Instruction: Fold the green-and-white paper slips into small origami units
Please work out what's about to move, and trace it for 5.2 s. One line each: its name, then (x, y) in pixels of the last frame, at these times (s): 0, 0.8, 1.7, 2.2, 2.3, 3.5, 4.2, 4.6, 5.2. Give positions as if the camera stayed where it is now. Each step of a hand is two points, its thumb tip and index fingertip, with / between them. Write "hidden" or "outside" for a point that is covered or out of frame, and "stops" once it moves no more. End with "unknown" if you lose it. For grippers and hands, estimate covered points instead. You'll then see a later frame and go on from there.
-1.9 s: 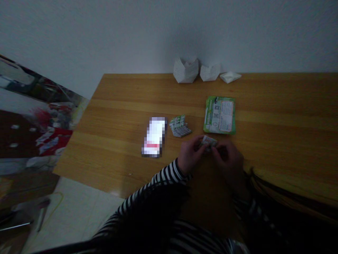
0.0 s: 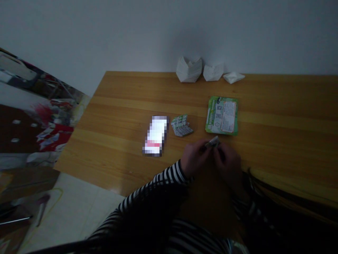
small folded green-and-white paper boat: (213, 143) (213, 144) (214, 150) (211, 149) (211, 150) (214, 144) (218, 146) stops
left hand: (212, 150)/(214, 142) (210, 151)/(215, 144) (217, 158)/(215, 159) (213, 146)/(212, 147) (213, 146)/(213, 148) (210, 141)/(210, 132) (213, 150)/(213, 149) (213, 151)/(214, 146) (211, 145)/(209, 149)
right hand: (215, 150)/(214, 152) (214, 150)/(212, 150) (216, 150)/(215, 153) (214, 149)/(212, 151) (214, 150)/(212, 152) (218, 148)/(214, 139) (217, 160)/(216, 141) (219, 154)/(214, 145) (221, 149)/(220, 149)

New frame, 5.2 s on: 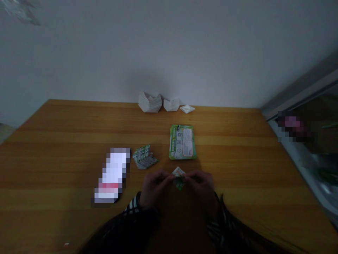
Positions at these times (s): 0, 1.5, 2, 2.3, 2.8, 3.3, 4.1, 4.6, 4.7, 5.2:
left hand: (174, 176)/(173, 180) (176, 177)/(176, 180) (176, 174)/(171, 166) (176, 174)/(175, 167) (174, 178)/(175, 180) (174, 177)/(172, 180) (172, 173)/(168, 163) (176, 175)/(177, 168) (177, 175)/(181, 173) (174, 174)/(180, 165)
right hand: (184, 178)/(184, 178) (179, 178)/(179, 179) (182, 173)/(184, 164) (183, 172)/(181, 164) (178, 177)/(180, 179) (179, 175)/(181, 181) (181, 172)/(184, 169) (179, 175)/(178, 178) (178, 177)/(176, 181) (176, 178)/(172, 179)

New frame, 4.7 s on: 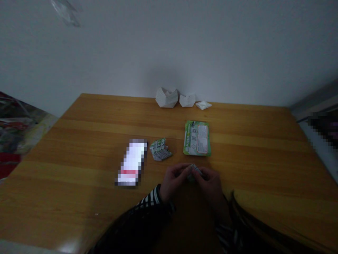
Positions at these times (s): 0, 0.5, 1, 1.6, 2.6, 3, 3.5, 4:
small folded green-and-white paper boat: (194, 171) (189, 173) (190, 166) (186, 175) (194, 168) stops
left hand: (192, 169)/(195, 167) (189, 167)/(194, 160) (185, 167)/(189, 160) (185, 163)/(187, 166) (191, 172)/(193, 167) (186, 170)/(187, 170) (189, 170)/(191, 172) (189, 166)/(189, 161)
right hand: (192, 171)/(190, 175) (190, 172)/(185, 173) (199, 175)/(195, 164) (194, 179)/(189, 164) (202, 173)/(195, 169) (197, 176)/(197, 176) (196, 174)/(196, 175) (195, 169)/(198, 174)

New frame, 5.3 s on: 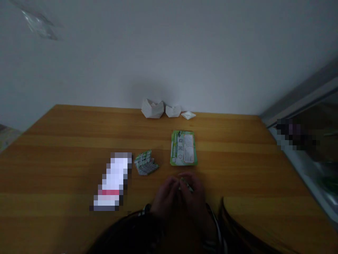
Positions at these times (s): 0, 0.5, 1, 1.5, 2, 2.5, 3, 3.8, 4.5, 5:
small folded green-and-white paper boat: (185, 186) (180, 177) (178, 179) (173, 184) (174, 184) (176, 185) hidden hidden hidden hidden
left hand: (180, 184)/(182, 187) (178, 188)/(183, 179) (177, 183)/(178, 178) (176, 186)/(169, 182) (175, 191)/(180, 185) (177, 189)/(180, 182) (176, 184)/(181, 180) (177, 183)/(181, 179) (176, 183)/(180, 180) (178, 184)/(176, 185)
right hand: (181, 182)/(180, 178) (179, 182)/(176, 173) (184, 183)/(179, 180) (177, 186)/(176, 181) (178, 186)/(176, 191) (180, 185)/(178, 187) (178, 188)/(173, 184) (180, 184)/(178, 183) stops

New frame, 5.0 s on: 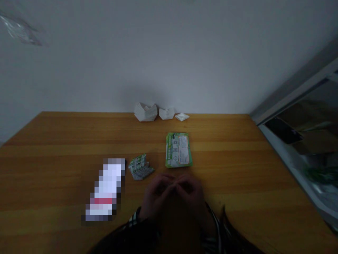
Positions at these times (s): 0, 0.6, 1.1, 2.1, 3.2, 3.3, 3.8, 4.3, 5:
small folded green-and-white paper boat: hidden (173, 182) (174, 185) (166, 187) (168, 190) (169, 190) (172, 195) (170, 190) (139, 159)
larger folded green-and-white origami unit: (140, 167) (140, 167) (140, 167) (140, 167) (140, 167) (140, 167) (140, 167) (143, 164) (140, 145)
left hand: (174, 186)/(172, 187) (165, 179)/(171, 172) (178, 193)/(175, 184) (170, 186)/(161, 177) (174, 187)/(171, 190) (172, 185)/(171, 190) (172, 184)/(172, 191) (159, 179)/(155, 157) (144, 158)/(152, 140)
right hand: (175, 187)/(175, 187) (186, 175)/(184, 177) (186, 178)/(184, 180) (181, 180)/(182, 182) (176, 186)/(179, 194) (176, 186)/(179, 194) (176, 186)/(179, 195) (178, 185)/(177, 187) (159, 187)/(159, 169)

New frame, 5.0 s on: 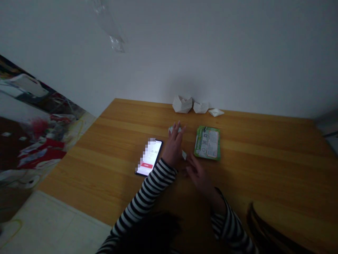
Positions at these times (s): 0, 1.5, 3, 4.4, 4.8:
flat green-and-white paper slip: (207, 143) (206, 144) (205, 144) (206, 152) (205, 148)
left hand: (178, 141)/(186, 128) (193, 148)/(196, 143) (194, 145)/(195, 148) (198, 151)/(200, 155) (198, 150)/(200, 149)
right hand: (188, 167)/(188, 154) (202, 160)/(211, 145) (205, 158)/(207, 148) (208, 160)/(207, 158) (206, 157)/(207, 153)

